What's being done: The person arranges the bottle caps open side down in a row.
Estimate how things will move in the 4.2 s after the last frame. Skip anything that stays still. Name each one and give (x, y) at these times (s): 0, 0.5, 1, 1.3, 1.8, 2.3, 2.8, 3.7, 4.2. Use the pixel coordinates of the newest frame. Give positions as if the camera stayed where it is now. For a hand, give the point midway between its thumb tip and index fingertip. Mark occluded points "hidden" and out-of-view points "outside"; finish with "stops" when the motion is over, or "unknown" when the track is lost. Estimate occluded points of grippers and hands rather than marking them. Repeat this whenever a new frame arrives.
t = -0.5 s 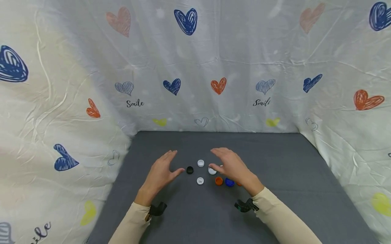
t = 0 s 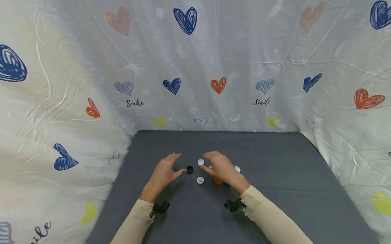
black bottle cap: (190, 169) (190, 169) (190, 169) (190, 169) (190, 169) (190, 169) (190, 169) (198, 176) (201, 182)
left hand: (182, 163) (184, 166) (186, 167) (187, 168) (188, 169) (188, 169) (188, 169) (195, 177) (199, 183)
right hand: (200, 163) (196, 166) (193, 170) (192, 173) (191, 173) (191, 172) (191, 171) (196, 177) (201, 183)

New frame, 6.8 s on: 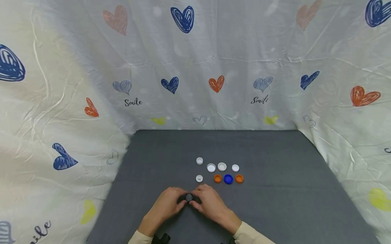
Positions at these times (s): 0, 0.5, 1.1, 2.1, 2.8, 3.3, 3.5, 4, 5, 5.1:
small white bottle cap: (199, 178) (199, 178) (199, 178) (199, 178) (200, 178) (206, 176) (210, 176) (213, 177) stops
left hand: (186, 198) (184, 201) (185, 186) (196, 177) (198, 179) (203, 176) (207, 176) stops
right hand: (188, 199) (187, 202) (200, 181) (201, 179) (201, 179) (205, 177) (209, 176) (212, 178) stops

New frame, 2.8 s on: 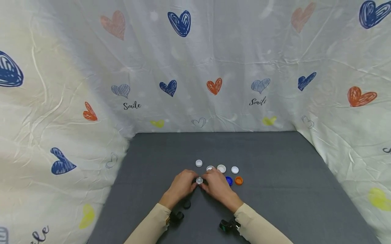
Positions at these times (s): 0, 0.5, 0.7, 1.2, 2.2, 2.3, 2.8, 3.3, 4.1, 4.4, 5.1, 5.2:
small white bottle cap: (199, 180) (205, 178) (209, 178) (212, 179) (212, 178) (212, 179) (211, 177) (211, 180) (211, 184) (208, 194) (204, 205) (204, 205)
left hand: (197, 181) (202, 179) (206, 178) (209, 179) (208, 180) (208, 180) (208, 179) (208, 182) (208, 185) (205, 195) (202, 206) (202, 206)
right hand: (200, 182) (204, 179) (208, 178) (211, 180) (211, 180) (211, 181) (213, 179) (212, 182) (210, 185) (207, 195) (204, 206) (204, 206)

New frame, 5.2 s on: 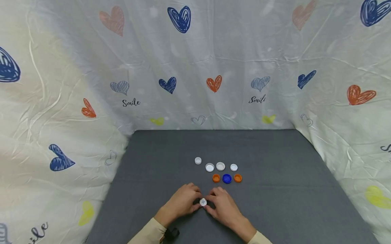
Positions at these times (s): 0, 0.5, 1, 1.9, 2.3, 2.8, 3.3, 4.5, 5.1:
left hand: (201, 203) (200, 192) (209, 177) (210, 181) (211, 180) (212, 177) (215, 174) (209, 177) (210, 176)
right hand: (203, 204) (209, 195) (220, 176) (218, 180) (217, 179) (217, 177) (216, 174) (214, 177) (214, 177)

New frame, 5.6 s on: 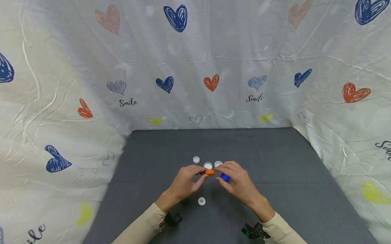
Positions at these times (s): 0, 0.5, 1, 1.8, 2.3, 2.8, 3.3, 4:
orange bottle cap: (210, 172) (211, 176) (212, 176) (217, 181) (221, 195) (220, 199) stops
left hand: (207, 174) (209, 177) (208, 176) (214, 183) (218, 198) (217, 202) (214, 197) (217, 176)
right hand: (214, 176) (212, 177) (213, 178) (217, 184) (221, 197) (220, 202) (222, 199) (230, 176)

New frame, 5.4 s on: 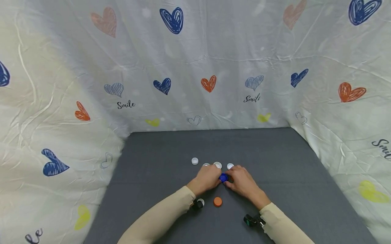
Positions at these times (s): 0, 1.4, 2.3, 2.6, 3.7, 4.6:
blue bottle cap: (224, 178) (214, 172) (214, 173) (213, 171) (214, 175) (228, 182)
left hand: (218, 179) (211, 174) (209, 173) (209, 172) (209, 174) (225, 183)
right hand: (224, 179) (215, 174) (214, 175) (215, 174) (215, 177) (229, 184)

